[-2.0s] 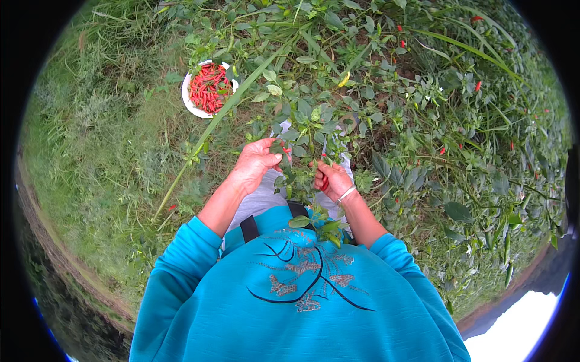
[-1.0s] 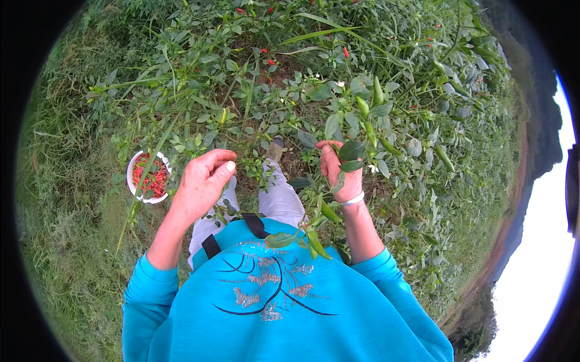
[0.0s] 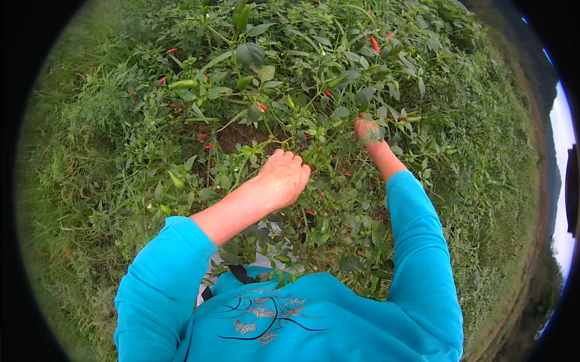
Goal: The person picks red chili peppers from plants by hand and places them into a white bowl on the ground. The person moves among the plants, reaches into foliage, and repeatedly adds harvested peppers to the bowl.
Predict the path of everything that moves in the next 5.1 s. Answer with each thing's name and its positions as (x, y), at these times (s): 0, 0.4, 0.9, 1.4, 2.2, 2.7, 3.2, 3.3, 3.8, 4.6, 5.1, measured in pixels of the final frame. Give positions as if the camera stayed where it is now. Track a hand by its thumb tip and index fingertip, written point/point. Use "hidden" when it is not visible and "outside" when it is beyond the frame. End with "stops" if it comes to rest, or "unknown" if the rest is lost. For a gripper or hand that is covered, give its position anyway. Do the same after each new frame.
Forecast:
handful of red chili peppers: hidden hidden hidden (376, 164) hidden hidden hidden hidden (331, 205) (358, 214) (321, 244)
chili plant branch with green peppers: (270, 140) (264, 133) (221, 138) (209, 172) (201, 192) (204, 192) (203, 189) (205, 190) (207, 174) (253, 212) (259, 227)
left hand: (296, 188)/(295, 175) (283, 174)/(285, 159) (239, 165)/(242, 152) (245, 182)/(237, 178) (234, 197)/(230, 189) (238, 198)/(234, 190) (236, 197)/(232, 190) (238, 199)/(234, 192) (246, 187)/(243, 182) (258, 216)/(247, 213) (260, 224)/(249, 218)
right hand: (357, 128)/(357, 124) (358, 136)/(358, 135) (367, 152)/(371, 149) (367, 163)/(376, 180) (299, 171)/(300, 172) (316, 190)/(317, 179) (316, 188)/(315, 182) (319, 191)/(322, 186) (320, 206)/(323, 212) (341, 212)/(346, 214) (320, 228)/(318, 233)

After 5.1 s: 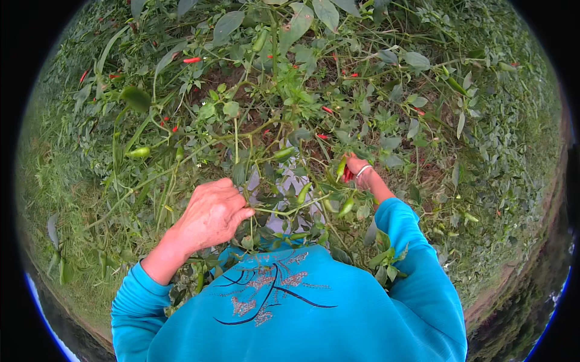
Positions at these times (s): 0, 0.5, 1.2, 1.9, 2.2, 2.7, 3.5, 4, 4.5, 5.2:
handful of red chili peppers: (347, 174) (309, 152) (338, 164) (331, 187) (328, 198) (342, 154) (327, 125) (367, 113) hidden hidden
chili plant branch with green peppers: (254, 208) (250, 219) (249, 214) (253, 207) (253, 206) (251, 205) (249, 193) (255, 208) (250, 201) (255, 201)
left hand: (249, 214)/(232, 214) (249, 221)/(234, 216) (249, 216)/(237, 209) (250, 211)/(242, 203) (247, 209)/(239, 202) (247, 208)/(240, 201) (257, 209)/(242, 202) (257, 208)/(241, 201) (256, 197)/(237, 197) (250, 200)/(245, 196)
right hand: (340, 155)/(340, 161) (321, 140)/(316, 141) (342, 141)/(337, 153) (291, 201)/(292, 198) (317, 193)/(317, 196) (342, 134)/(340, 132) (330, 112)/(327, 118) (368, 99)/(365, 97) (344, 84)/(343, 79) (367, 74)/(364, 74)

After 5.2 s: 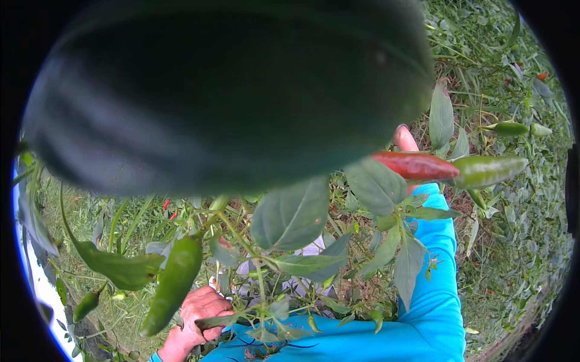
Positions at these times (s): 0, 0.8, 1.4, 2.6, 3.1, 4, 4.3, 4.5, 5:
handful of red chili peppers: hidden (332, 136) (337, 138) hidden hidden outside outside outside outside
chili plant branch with green peppers: (237, 315) (234, 314) (240, 312) (240, 308) (246, 310) (139, 297) stops
left hand: (233, 314)/(228, 311) (234, 313)/(221, 310) (240, 309)/(229, 307) (240, 306)/(229, 304) (244, 310)/(233, 305) outside outside outside outside
right hand: (371, 130)/(370, 129) (327, 144)/(335, 136) (337, 151)/(343, 145) (323, 115)/(328, 115) (344, 125)/(347, 125) outside outside outside outside

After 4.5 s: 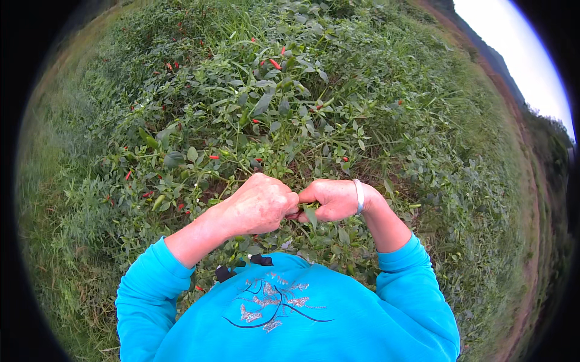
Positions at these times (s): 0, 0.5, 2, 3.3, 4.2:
handful of red chili peppers: (301, 210) (333, 193) (301, 175) (297, 77) (285, 81)
chili plant branch with green peppers: (227, 163) (227, 163) (227, 163) (216, 143) (225, 148)
small leafy sprig: (309, 214) (281, 201) hidden hidden hidden
large red chili pepper: (275, 64) (275, 64) (275, 64) (275, 64) (261, 82)
left hand: (292, 210)/(280, 210) (287, 210)/(280, 219) (250, 234)/(245, 229) (264, 123)/(262, 129) (276, 88)/(279, 89)
right hand: (315, 218)/(298, 216) (313, 189)/(310, 188) (302, 133)/(291, 136) (290, 76)/(295, 74) (274, 84)/(270, 79)

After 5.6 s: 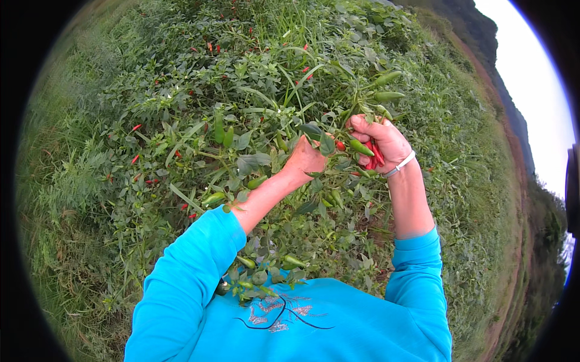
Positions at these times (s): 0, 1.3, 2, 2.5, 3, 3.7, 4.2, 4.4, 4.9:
handful of red chili peppers: (373, 155) hidden (285, 128) (287, 138) (270, 101) (264, 168) (265, 136) (291, 154) (309, 179)
left hand: (330, 146)/(331, 139) (248, 185)/(230, 174) (241, 189)/(226, 185) (239, 191)/(225, 189) (240, 187)/(226, 184) (238, 191)/(224, 189) (238, 186)/(225, 184) (237, 188)/(226, 187) (244, 188)/(234, 190)
right hand: (356, 117)/(355, 124) (261, 111)/(264, 106) (279, 127)/(281, 125) (280, 136)/(282, 138) (258, 94)/(262, 100) (253, 173)/(258, 170) (246, 127)/(254, 136) (275, 145)/(280, 153) (299, 182)/(306, 186)

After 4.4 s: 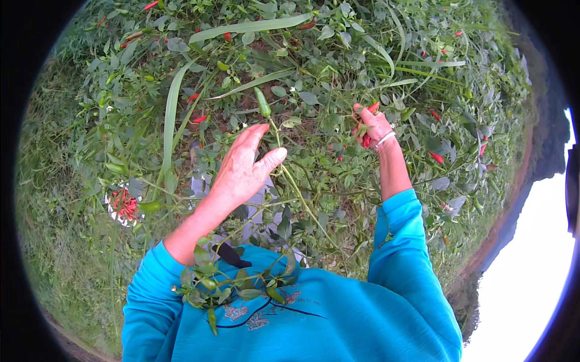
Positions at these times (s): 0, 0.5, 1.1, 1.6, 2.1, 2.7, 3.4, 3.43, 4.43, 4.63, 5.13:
handful of red chili peppers: (366, 129) (351, 151) (362, 150) (344, 166) (334, 154) (340, 167) (352, 140) (354, 137) (400, 155) (402, 157) (429, 170)
chili plant branch with green peppers: (285, 170) (294, 179) (293, 181) (291, 182) (286, 184) (298, 178) (314, 171) (318, 169) (300, 114) (301, 110) (316, 105)
left hand: (284, 152)/(263, 126) (293, 158)/(273, 135) unknown
right hand: (357, 103)/(355, 116) (341, 147)/(342, 154) (354, 141)/(353, 145) (339, 173)/(341, 170) (331, 162)/(337, 163) (331, 172)/(336, 166) (351, 144)/(356, 143) (352, 141)/(357, 139) (393, 141)/(392, 140) (396, 140)/(394, 136) (435, 146)/(430, 144)

